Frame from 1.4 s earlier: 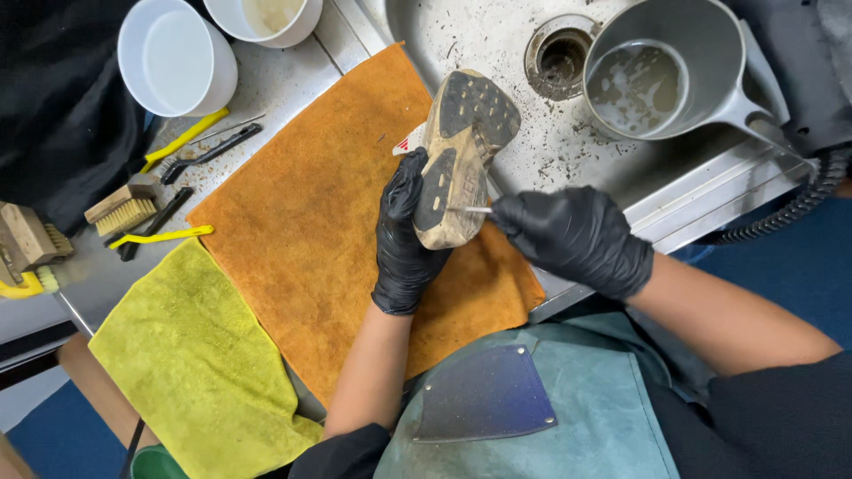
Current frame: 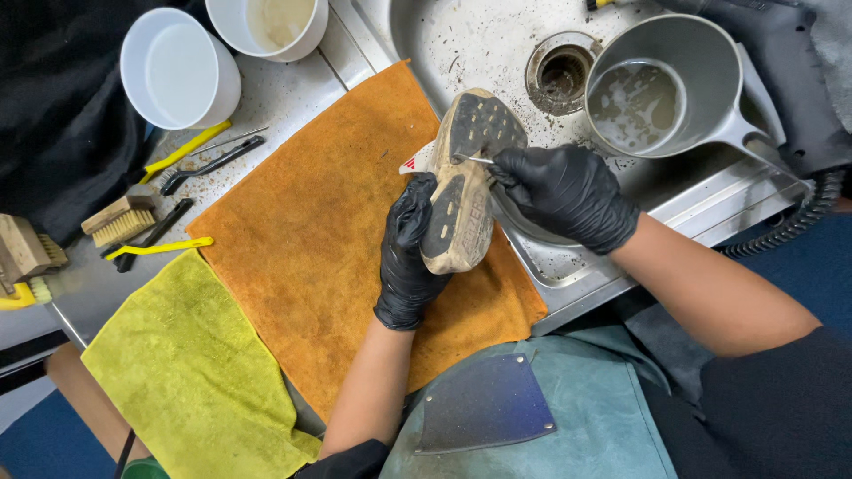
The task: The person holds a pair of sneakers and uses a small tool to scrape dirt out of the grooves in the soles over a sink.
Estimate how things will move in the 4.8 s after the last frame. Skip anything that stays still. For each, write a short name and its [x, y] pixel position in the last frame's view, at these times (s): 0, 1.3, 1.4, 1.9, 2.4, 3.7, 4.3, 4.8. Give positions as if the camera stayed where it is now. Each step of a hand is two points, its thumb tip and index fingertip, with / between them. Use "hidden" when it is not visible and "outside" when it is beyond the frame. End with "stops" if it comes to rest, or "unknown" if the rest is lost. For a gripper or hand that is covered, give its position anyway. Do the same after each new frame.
dirty white sneaker with red stripes: [466, 178] [471, 177] [470, 176] [478, 176] [478, 140] [442, 192] stops
thin metal scraping tool: [487, 161] [489, 174] [492, 173] [510, 163] [634, 120] [565, 132] [563, 153] [565, 148]
left hand: [474, 227]/[430, 195] [478, 231]/[437, 200] [476, 234]/[435, 203] [483, 241]/[446, 208] [451, 232]/[406, 200] [392, 246]/[392, 223] [396, 248]/[392, 224] [401, 247]/[393, 224]
right hand: [512, 184]/[513, 189] [511, 179]/[506, 186] [541, 148]/[532, 159] [540, 193]/[533, 175] [663, 142]/[646, 130] [509, 150]/[528, 148] [506, 163]/[521, 162] [506, 156]/[518, 158]

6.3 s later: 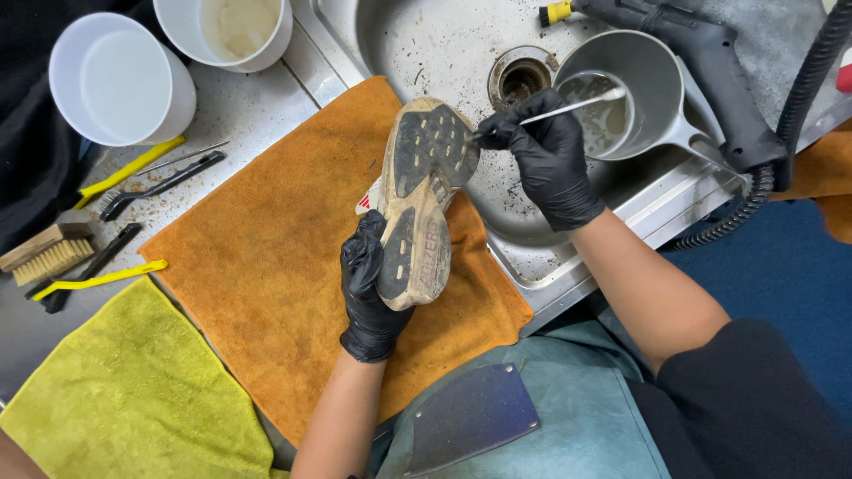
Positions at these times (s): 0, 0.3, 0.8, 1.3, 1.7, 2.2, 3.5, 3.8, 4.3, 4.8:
thin metal scraping tool: [550, 114] [547, 122] [542, 126] [526, 156] [552, 120] [530, 135] [531, 116] [508, 139] [511, 121] [501, 149]
left hand: [397, 263]/[381, 244] [413, 266]/[381, 251] [415, 265]/[385, 247] [416, 263]/[388, 243] [417, 263]/[391, 240] [418, 262]/[394, 238] [420, 261]/[400, 234] stops
right hand: [498, 126]/[512, 126] [489, 131]/[494, 134] [491, 132]/[493, 135] [466, 152]/[476, 160] [482, 130]/[494, 133] [468, 145]/[476, 147] [459, 128]/[470, 131] [449, 144]/[462, 145] [458, 134]/[464, 130] [446, 162]/[456, 162]

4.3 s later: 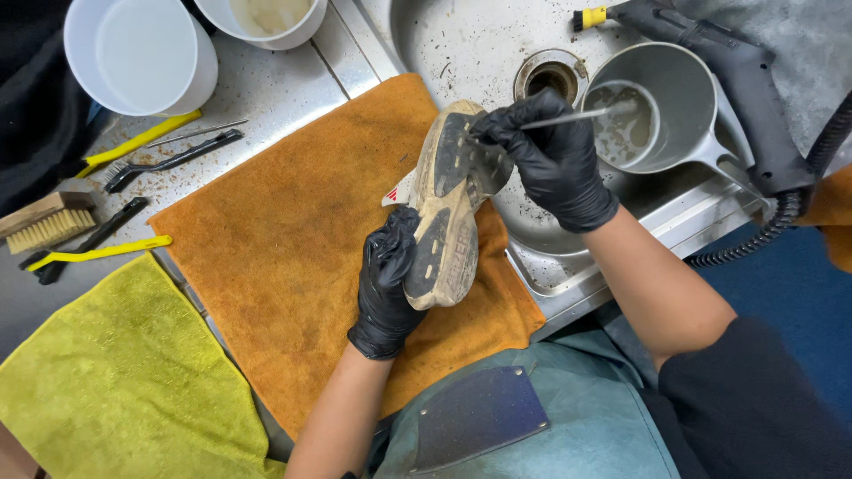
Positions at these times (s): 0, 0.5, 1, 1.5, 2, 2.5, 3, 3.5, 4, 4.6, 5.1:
dirty white sneaker with red stripes: [450, 202] [444, 201] [443, 201] [456, 196] [504, 87] [532, 94] [534, 83] [532, 79] [543, 79] [523, 83] [544, 74]
thin metal scraping tool: [549, 122] [535, 150] [535, 150] [612, 124] [661, 134] [728, 148] [753, 158] [732, 144] [786, 140] [719, 146] [679, 134]
left hand: [441, 258]/[428, 227] [441, 256]/[423, 225] [443, 253]/[419, 224] [440, 245]/[406, 219] [486, 148]/[426, 76] [518, 139]/[447, 63] [520, 140]/[472, 68] [533, 154]/[494, 74] [533, 151]/[477, 78] [519, 152]/[458, 83] [539, 134]/[481, 75]
right hand: [492, 131]/[498, 127] [476, 159]/[487, 160] [473, 155]/[480, 158] [544, 178]/[559, 169] [628, 111]/[629, 111] [610, 166]/[634, 155] [630, 153]/[641, 165] [620, 147]/[630, 159] [692, 133]/[699, 142] [625, 125]/[631, 135] [638, 126]/[654, 130]

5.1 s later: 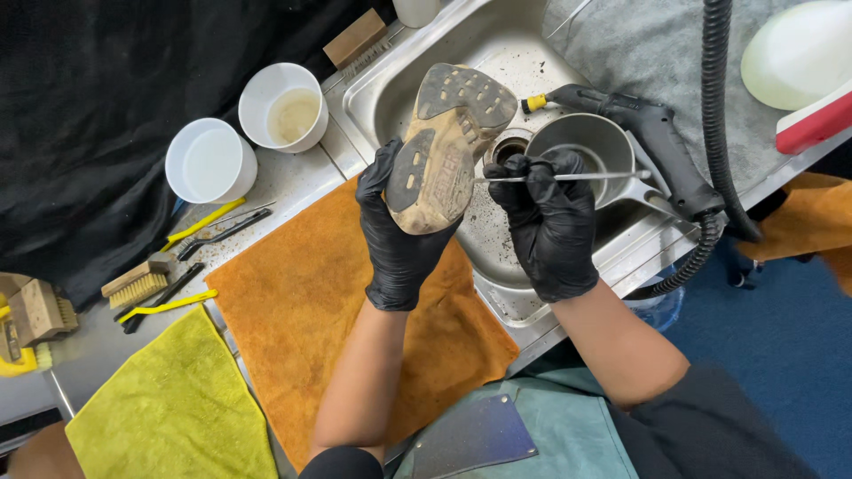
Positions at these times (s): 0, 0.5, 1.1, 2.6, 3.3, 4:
dirty white sneaker with red stripes: [443, 148] [454, 147] [440, 143] [442, 220] [439, 234] [441, 208]
thin metal scraping tool: [562, 177] [563, 183] [575, 177] [503, 130] [594, 139] [543, 282]
orange towel: [357, 309] [357, 309] [357, 309] [347, 307] [344, 289] [344, 289]
left hand: [451, 187]/[400, 153] [468, 182]/[418, 156] [450, 168]/[400, 152] [392, 263]/[365, 213] [441, 266]/[434, 215] [461, 259]/[456, 235]
right hand: [531, 175]/[542, 176] [530, 185]/[538, 188] [519, 172]/[532, 179] [473, 181]/[479, 156] [577, 169]/[562, 154] [502, 274]/[509, 268]

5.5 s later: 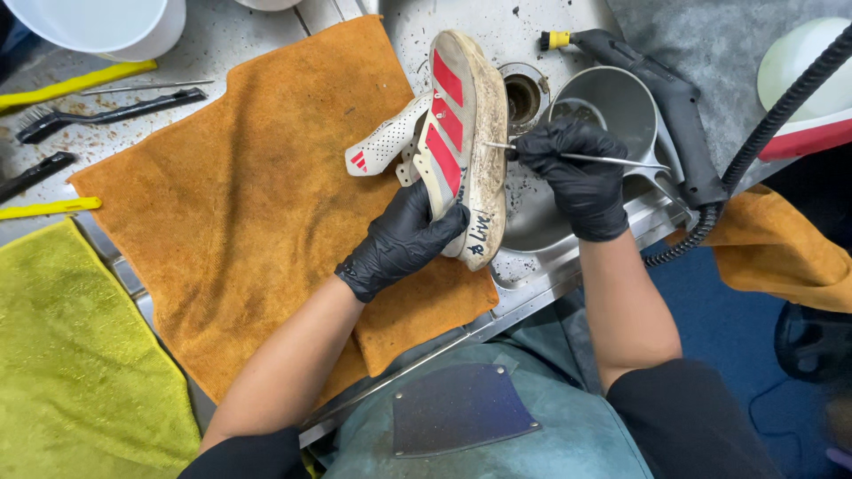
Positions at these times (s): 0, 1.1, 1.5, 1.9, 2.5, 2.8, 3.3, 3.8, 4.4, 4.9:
dirty white sneaker with red stripes: [459, 149] [459, 152] [486, 127] [565, 122] [542, 133] [527, 166] [623, 216] [530, 192] [555, 210] [535, 208]
thin metal scraping tool: [575, 156] [553, 28] [698, 195] [684, 180] outside [792, 164] [802, 143] [758, 111] [785, 130] [703, 112]
left hand: [467, 205]/[477, 180] [465, 210]/[469, 173] [489, 184]/[482, 117] [506, 136]/[528, 86] [539, 170]/[518, 118] [531, 187]/[505, 116] [649, 196]/[650, 153] [550, 140]/[516, 75] [599, 88]/[559, 57] [575, 86]/[534, 53]
right hand: [512, 155]/[524, 148] [518, 44]/[536, 39] [631, 166]/[648, 114] [633, 186]/[736, 48] [802, 151]/[810, 121] [706, 160]/[740, 132] [752, 143]/[721, 130] [697, 127]/[726, 103] [712, 142]/[716, 140] [632, 115]/[660, 96]

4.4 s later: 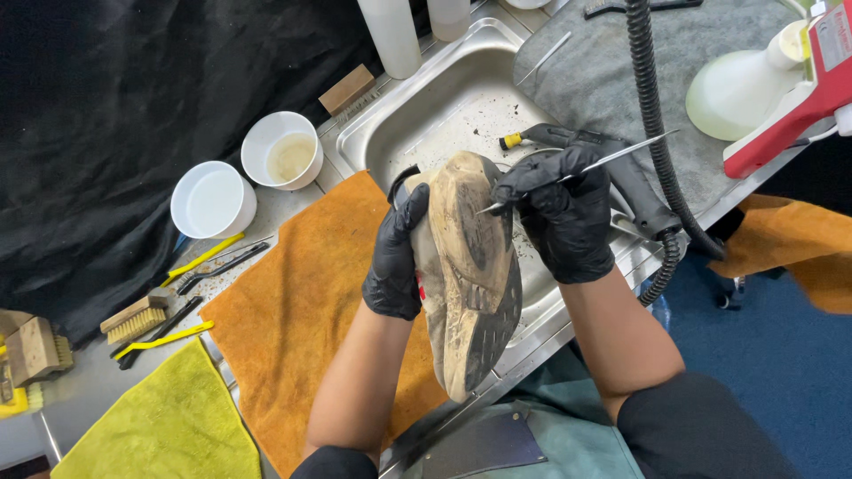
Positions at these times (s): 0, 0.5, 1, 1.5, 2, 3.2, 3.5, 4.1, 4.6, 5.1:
dirty white sneaker with red stripes: [466, 266] [458, 269] [455, 280] [457, 277] [438, 282] [439, 280] [439, 279] [445, 282] stops
thin metal scraping tool: [579, 172] [579, 168] [585, 182] [590, 188] [517, 253] [515, 259] [525, 251] [507, 251] [502, 252] [520, 225]
left hand: [444, 184]/[442, 169] [437, 186]/[431, 171] [446, 193]/[436, 184] [452, 180]/[440, 174] [446, 193]/[435, 200] [420, 208]/[414, 202] [424, 207]/[426, 202] [431, 207]/[428, 194] [428, 208]/[418, 198] [428, 208]/[417, 200]
right hand: [534, 193]/[538, 191] [525, 186]/[543, 167] [524, 195]/[542, 178] [521, 209]/[534, 194] [468, 274]/[481, 266] [481, 270]/[477, 262] [491, 259]/[485, 251] [472, 270]/[467, 263] [475, 271]/[475, 264] [481, 242]/[477, 233]

